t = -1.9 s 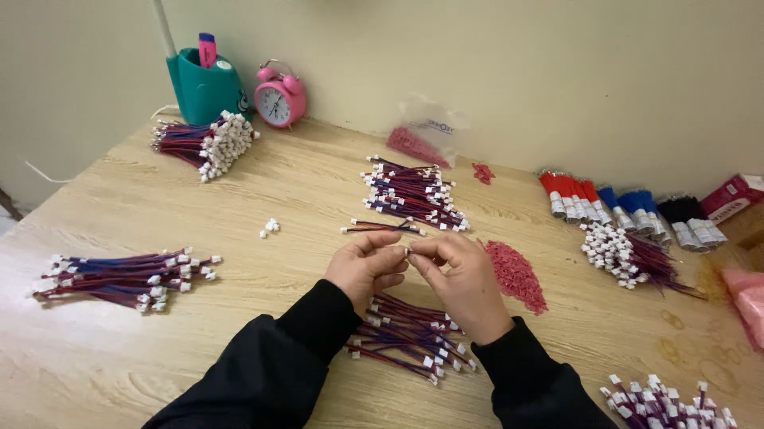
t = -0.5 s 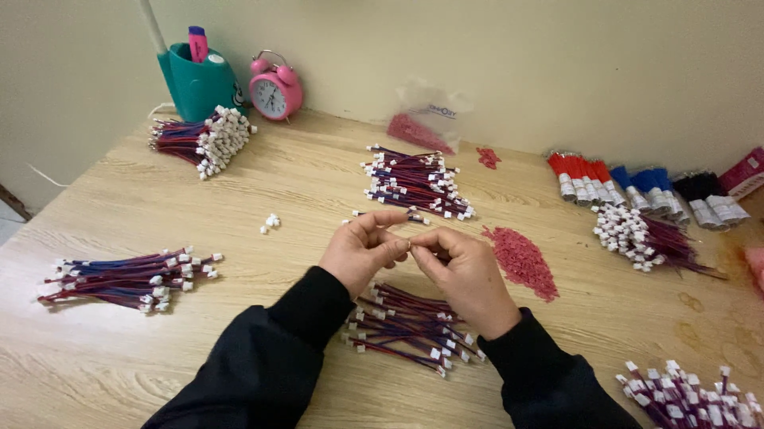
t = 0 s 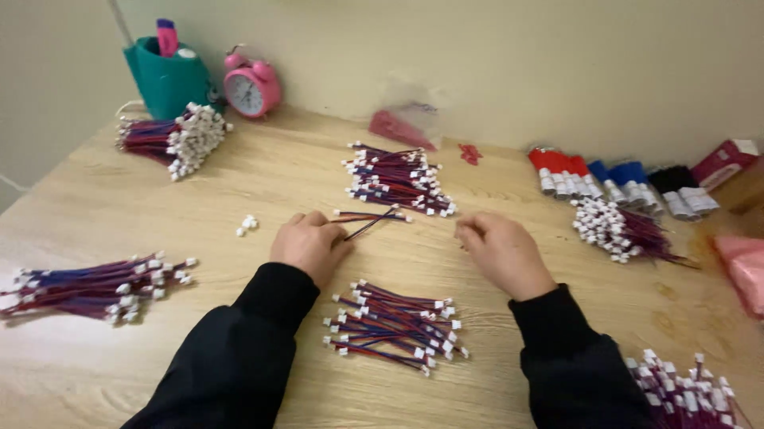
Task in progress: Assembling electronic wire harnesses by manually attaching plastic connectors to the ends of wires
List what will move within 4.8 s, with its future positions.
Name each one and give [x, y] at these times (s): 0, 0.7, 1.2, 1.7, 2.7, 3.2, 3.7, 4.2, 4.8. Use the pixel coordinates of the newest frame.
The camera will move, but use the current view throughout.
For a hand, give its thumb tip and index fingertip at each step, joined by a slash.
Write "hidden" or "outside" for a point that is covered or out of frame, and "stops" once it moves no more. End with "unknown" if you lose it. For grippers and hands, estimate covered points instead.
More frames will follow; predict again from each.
red-blue wire with white connectors: [368, 225] [391, 235] [388, 239] [390, 239] [390, 241] [410, 245] [402, 246] [402, 246] [406, 251]
left hand: [351, 246]/[344, 235] [367, 235]/[367, 227] [364, 236]/[368, 228] [365, 237]/[369, 229] [379, 240]/[373, 225] [385, 244]/[379, 227] stops
right hand: [460, 231]/[457, 223] [483, 244]/[475, 242] [468, 241]/[457, 238] [453, 242]/[456, 240] [394, 245]/[388, 235] [386, 247]/[391, 239] [383, 244]/[379, 240] [384, 245]/[382, 241] [389, 251]/[383, 244]

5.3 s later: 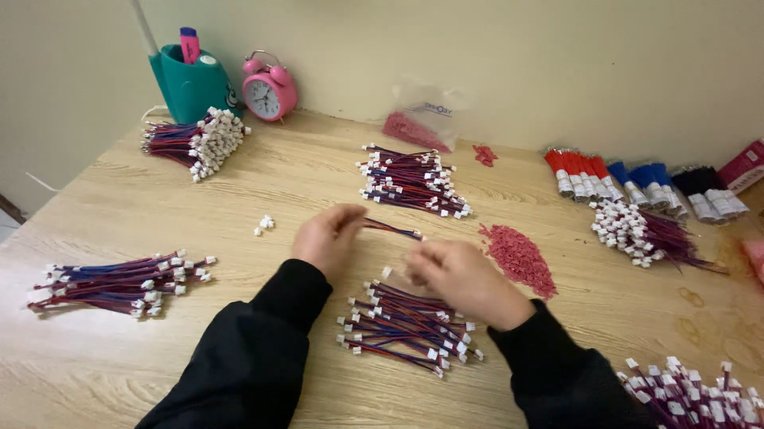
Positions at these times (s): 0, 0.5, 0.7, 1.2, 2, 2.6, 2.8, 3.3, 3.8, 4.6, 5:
red-blue wire with white connectors: [380, 228] [381, 234] [379, 240] [377, 224] [392, 214] [397, 236] [401, 239] [419, 243] [427, 247] [420, 247] [406, 287]
red-blue wire with white connectors: [389, 228] [389, 228] [389, 228] [389, 228] [389, 228] [389, 228] [389, 228] [389, 228] hidden hidden [425, 249]
left hand: [364, 225]/[366, 212] [357, 236]/[357, 230] [352, 239]/[352, 233] [368, 226]/[362, 219] [376, 231]/[377, 223] [377, 228]/[374, 215] [388, 234]/[382, 221] [396, 240]/[392, 226] [399, 243]/[396, 228] [403, 245]/[402, 221] [380, 250]/[385, 248]
right hand: [415, 263]/[403, 263] [491, 246]/[479, 243] [479, 252]/[475, 245] [472, 223]/[475, 222] [423, 236]/[423, 226] [420, 245]/[419, 235] [417, 244]/[419, 229] [407, 246]/[401, 234] [405, 246]/[405, 241] [412, 251]/[405, 239] [434, 261]/[446, 253]

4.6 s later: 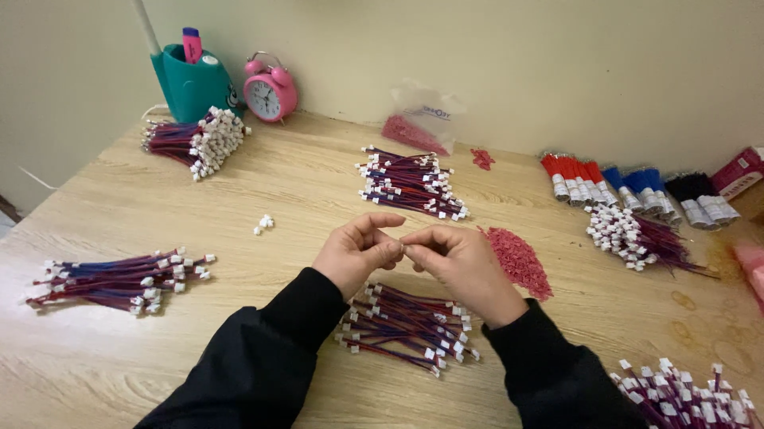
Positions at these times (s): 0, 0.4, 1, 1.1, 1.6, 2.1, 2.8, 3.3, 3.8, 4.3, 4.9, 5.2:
red-blue wire with white connectors: [418, 248] [403, 287] stops
red-blue wire with white connectors: hidden [423, 249] [418, 261] [417, 261] [408, 250] [409, 248] [401, 245] [402, 247] [395, 246] [393, 244] [381, 238] [385, 242]
left hand: [401, 246]/[401, 221] [379, 250]/[383, 249] [382, 241]/[385, 236] [382, 242]/[383, 239] [381, 241]/[379, 233] [377, 243]/[382, 234] [374, 239]/[375, 233] [374, 241]/[376, 234] [377, 244]/[379, 237] [374, 239]/[376, 232] [378, 233]/[377, 225] [387, 240]/[389, 233]
right hand: [410, 251]/[403, 239] [431, 262]/[443, 254] [475, 227]/[465, 222] [491, 235]/[478, 233] [481, 242]/[479, 240] [472, 241]/[476, 246] [447, 235]/[449, 236] [444, 238]/[445, 236] [412, 230]/[417, 226] [416, 220]/[420, 220] [399, 230]/[400, 209] [400, 235]/[395, 209]

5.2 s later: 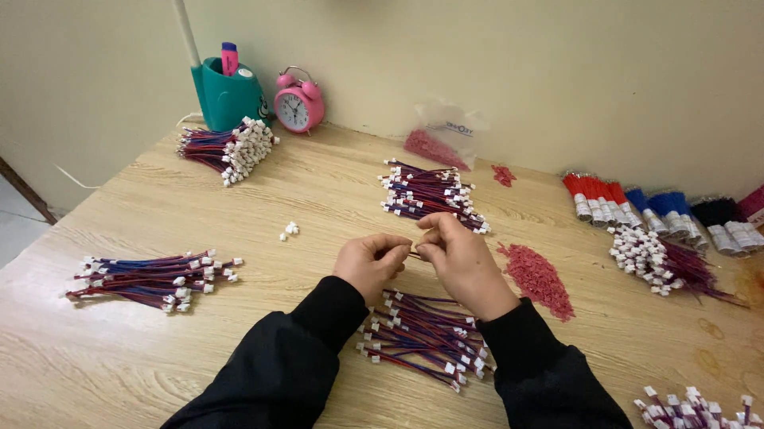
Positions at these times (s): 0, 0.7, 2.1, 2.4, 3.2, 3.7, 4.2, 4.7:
red-blue wire with white connectors: [414, 253] [412, 253] [401, 241] [404, 242] [423, 248] stops
left hand: [409, 251]/[411, 244] [404, 249]/[406, 251] [385, 235]/[387, 230] [394, 237]/[394, 231] [402, 246]/[399, 226] [398, 243]/[394, 225] [402, 247]/[397, 228] [402, 248]/[401, 230]
right hand: [423, 246]/[420, 221] [413, 243]/[410, 233] [413, 248]/[412, 237] [410, 256]/[410, 239] [407, 252]/[404, 242] [410, 248]/[405, 238] [407, 252]/[399, 242] [406, 254]/[400, 244]

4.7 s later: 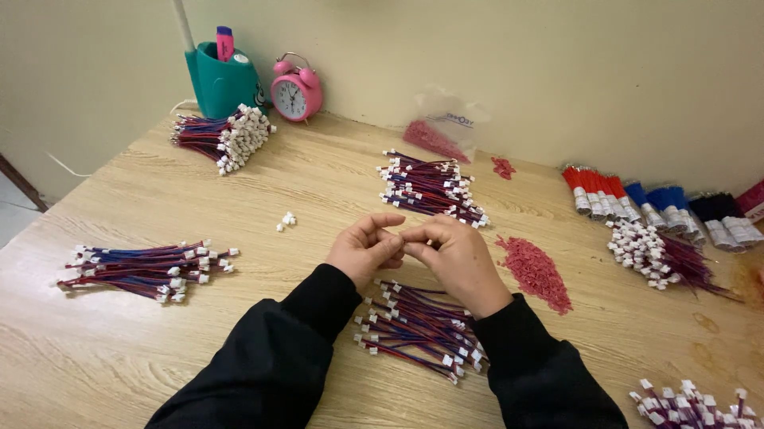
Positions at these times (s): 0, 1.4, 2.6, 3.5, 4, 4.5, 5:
red-blue wire with white connectors: [419, 243] [402, 240] [422, 278] stops
red-blue wire with white connectors: hidden hidden hidden [416, 237] [414, 239] [423, 234] [435, 240]
left hand: [401, 240]/[400, 222] [393, 235]/[394, 212] [399, 215]/[401, 213] [381, 241]/[385, 228] [388, 239]/[386, 233] [403, 225]/[402, 223] [415, 234]/[405, 226]
right hand: [405, 246]/[400, 236] [396, 235]/[391, 233] [513, 248]/[498, 244] [485, 273]/[484, 269] [478, 252]/[481, 247] [441, 254]/[438, 236] [428, 245]/[423, 237]

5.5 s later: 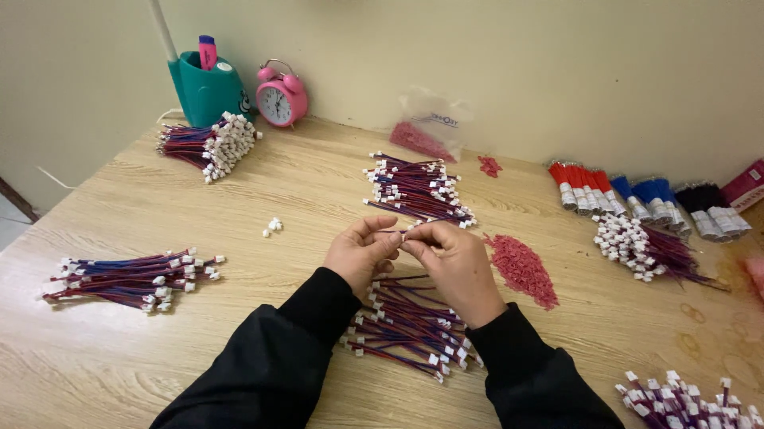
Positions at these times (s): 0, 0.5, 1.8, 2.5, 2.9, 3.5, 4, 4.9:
red-blue wire with white connectors: [420, 242] [420, 245] [422, 288] hidden hidden hidden hidden hidden
red-blue wire with white connectors: [389, 231] [389, 231] [389, 231] [389, 231] [414, 237] [418, 243] [408, 238] [400, 243]
left hand: [400, 236]/[392, 223] [399, 238]/[394, 222] [383, 240]/[383, 222] [351, 211]/[355, 210] [364, 221]/[366, 213] [377, 231]/[379, 225] [377, 228]/[378, 222] [396, 237]/[393, 226]
right hand: [403, 243]/[403, 236] [401, 245]/[400, 238] [443, 252]/[447, 253] [418, 284]/[410, 286] [492, 256]/[484, 241] [484, 272]/[481, 268] [464, 278]/[475, 280] [414, 256]/[409, 240]

